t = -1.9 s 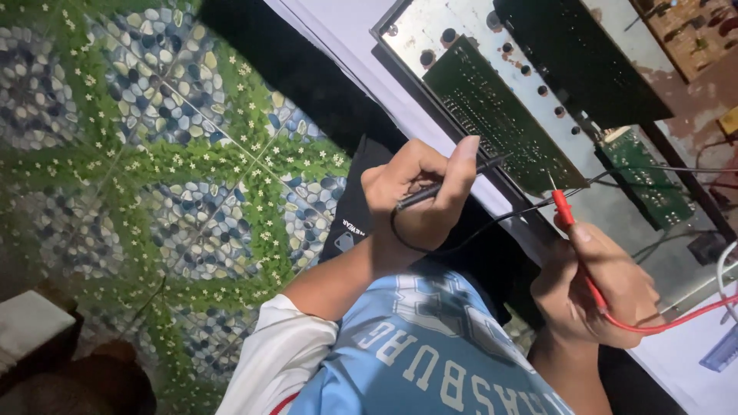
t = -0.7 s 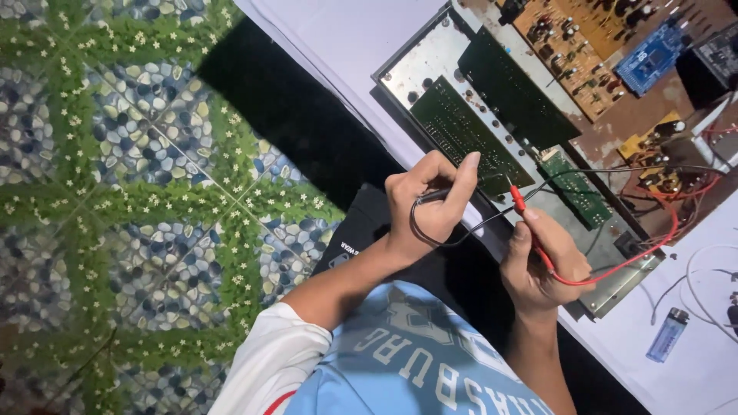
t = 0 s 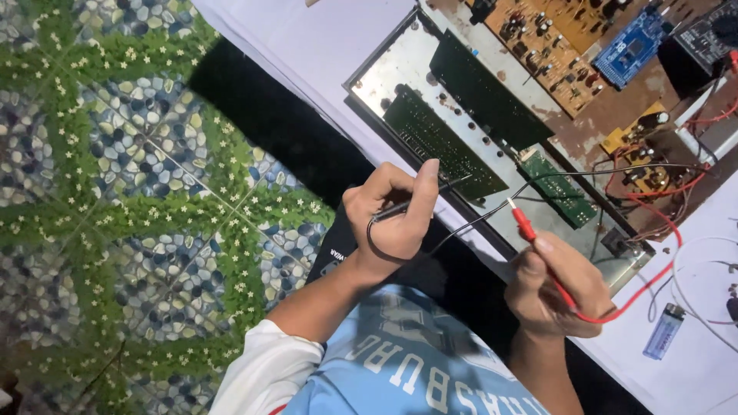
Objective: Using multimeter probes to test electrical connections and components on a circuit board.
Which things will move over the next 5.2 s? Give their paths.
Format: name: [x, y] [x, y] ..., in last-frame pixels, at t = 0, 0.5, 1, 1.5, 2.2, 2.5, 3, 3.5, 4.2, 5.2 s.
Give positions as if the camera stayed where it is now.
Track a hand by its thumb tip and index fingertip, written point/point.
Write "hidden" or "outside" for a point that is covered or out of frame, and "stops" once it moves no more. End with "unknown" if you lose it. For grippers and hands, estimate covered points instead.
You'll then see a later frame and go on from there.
red multimeter probe: [535, 242] [568, 245] [514, 235] [516, 236] [504, 226] stops
left hand: [432, 168]/[416, 205] [443, 171]/[427, 204] [447, 172]/[433, 208] [442, 167]/[428, 203] stops
right hand: [535, 256]/[541, 242] [570, 255]/[582, 245] [506, 238]/[512, 232] [510, 239]/[513, 233] [498, 227]/[500, 221] [499, 228]/[499, 222] [498, 228]/[500, 222] [498, 228]/[499, 223] [498, 225]/[501, 228] [495, 226]/[497, 223]

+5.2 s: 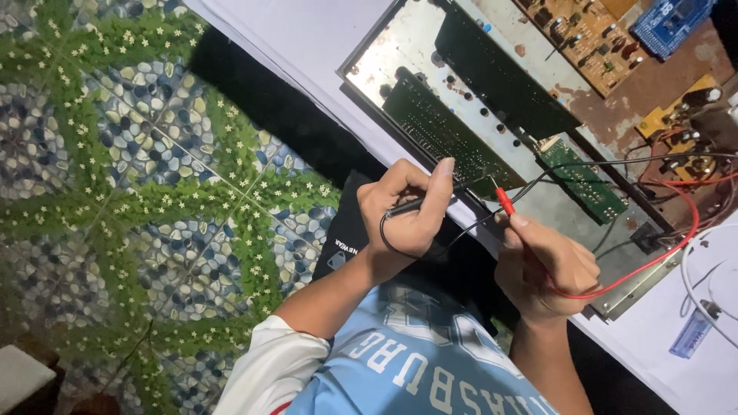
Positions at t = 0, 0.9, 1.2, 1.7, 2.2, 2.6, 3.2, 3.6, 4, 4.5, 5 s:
red multimeter probe: [517, 224] [511, 224] [514, 224] [516, 223] [518, 225] [516, 223] [512, 223] [517, 222] [518, 218] [509, 213] [511, 209]
right hand: [508, 225]/[510, 221] [509, 227]/[504, 218] [505, 226]/[508, 217] [511, 226]/[511, 218] [509, 225]/[514, 218] [507, 225]/[509, 216] [503, 226]/[504, 215] [506, 226]/[508, 214] [507, 223]/[515, 211] [499, 220]/[508, 205] [501, 213]/[510, 194]

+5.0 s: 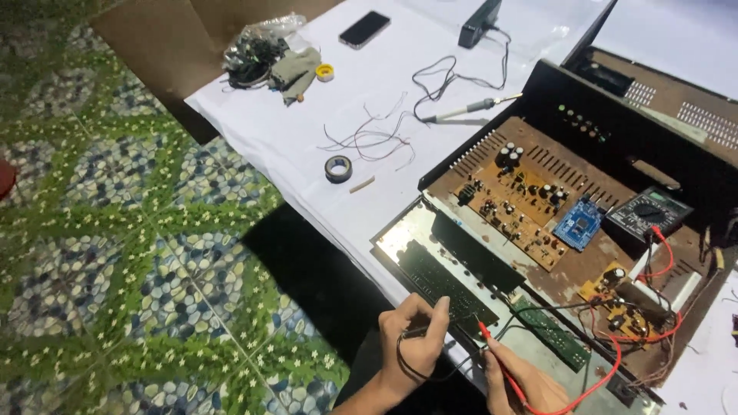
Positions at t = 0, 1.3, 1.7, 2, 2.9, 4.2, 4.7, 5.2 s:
right hand: [487, 353]/[492, 337] [484, 341]/[487, 321] [486, 336]/[488, 319] [490, 347]/[488, 331] [489, 357]/[490, 337] [496, 353]/[498, 337] [500, 348]/[501, 338] [502, 350]/[503, 338]

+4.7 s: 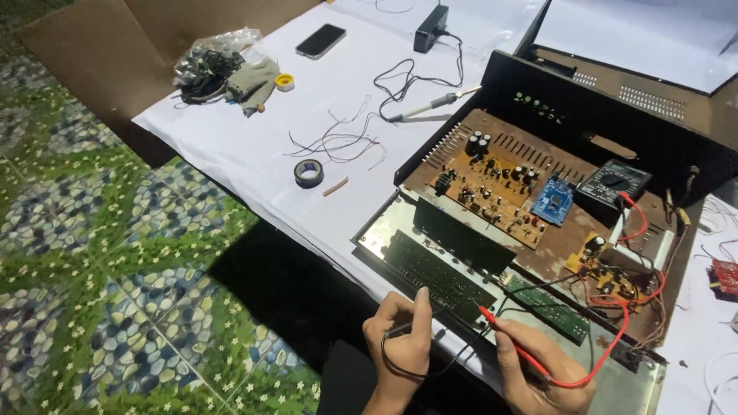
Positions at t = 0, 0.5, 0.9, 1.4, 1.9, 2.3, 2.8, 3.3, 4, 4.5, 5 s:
red multimeter probe: [504, 333] [507, 336] [506, 336] [499, 333] [495, 331] [488, 329] stops
right hand: [501, 332]/[500, 321] [504, 333]/[503, 320] [504, 335]/[505, 324] [497, 336]/[497, 320] [492, 332]/[494, 320] [484, 330]/[485, 319] stops

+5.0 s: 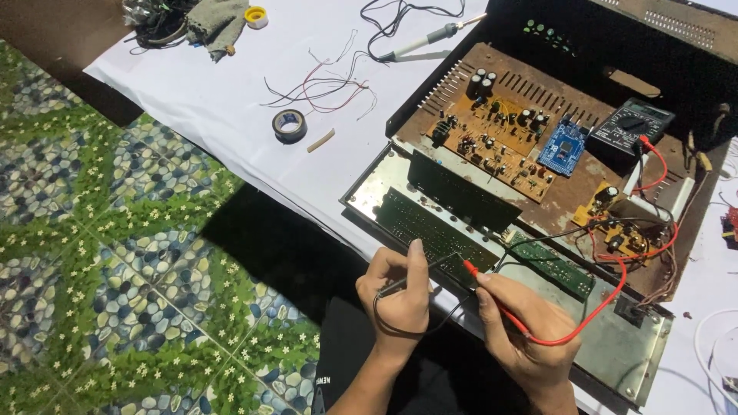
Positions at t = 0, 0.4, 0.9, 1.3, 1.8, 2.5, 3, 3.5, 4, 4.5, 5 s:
black multimeter probe: [411, 277] [411, 277] [398, 277] [392, 281] [396, 287] [395, 284] [395, 288] [407, 278] [408, 279] [414, 288] [447, 308]
red multimeter probe: [488, 289] [489, 290] [484, 296] [470, 297] [473, 294] [477, 294] [482, 295] [493, 287] [485, 290] [534, 304] [576, 304]
left hand: [419, 245]/[416, 283] [419, 245]/[416, 283] [406, 244]/[407, 283] [400, 248]/[401, 286] [405, 255]/[402, 291] [405, 254]/[399, 294] [404, 255]/[403, 295] [416, 246]/[413, 285] [416, 245]/[414, 284] [424, 254]/[421, 291] [464, 276]/[455, 308]
right hand: [483, 292]/[484, 280] [482, 291]/[485, 281] [480, 298]/[479, 286] [463, 299]/[460, 289] [466, 297]/[462, 286] [470, 297]/[467, 288] [475, 298]/[473, 290] [490, 293]/[490, 281] [482, 293]/[483, 285] [531, 299]/[531, 290] [576, 304]/[579, 290]

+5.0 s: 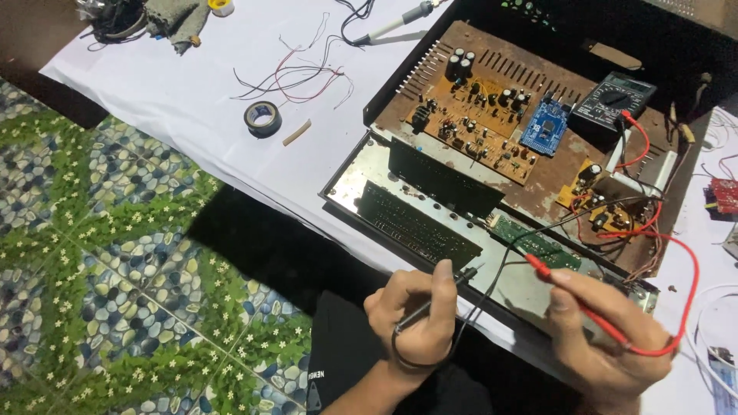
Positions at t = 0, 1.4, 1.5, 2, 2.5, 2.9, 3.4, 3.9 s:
black multimeter probe: [432, 302] [347, 157] [346, 159] [343, 155] stops
red multimeter probe: [562, 288] [442, 133] [440, 134] [430, 138] stops
left hand: [448, 268]/[440, 301] [359, 129]/[358, 157] [359, 131]/[358, 159] [355, 129]/[356, 153] [357, 128]/[358, 152] stops
right hand: [562, 288]/[565, 273] [424, 141]/[415, 130] [422, 142]/[415, 131] [411, 144]/[403, 135] stops

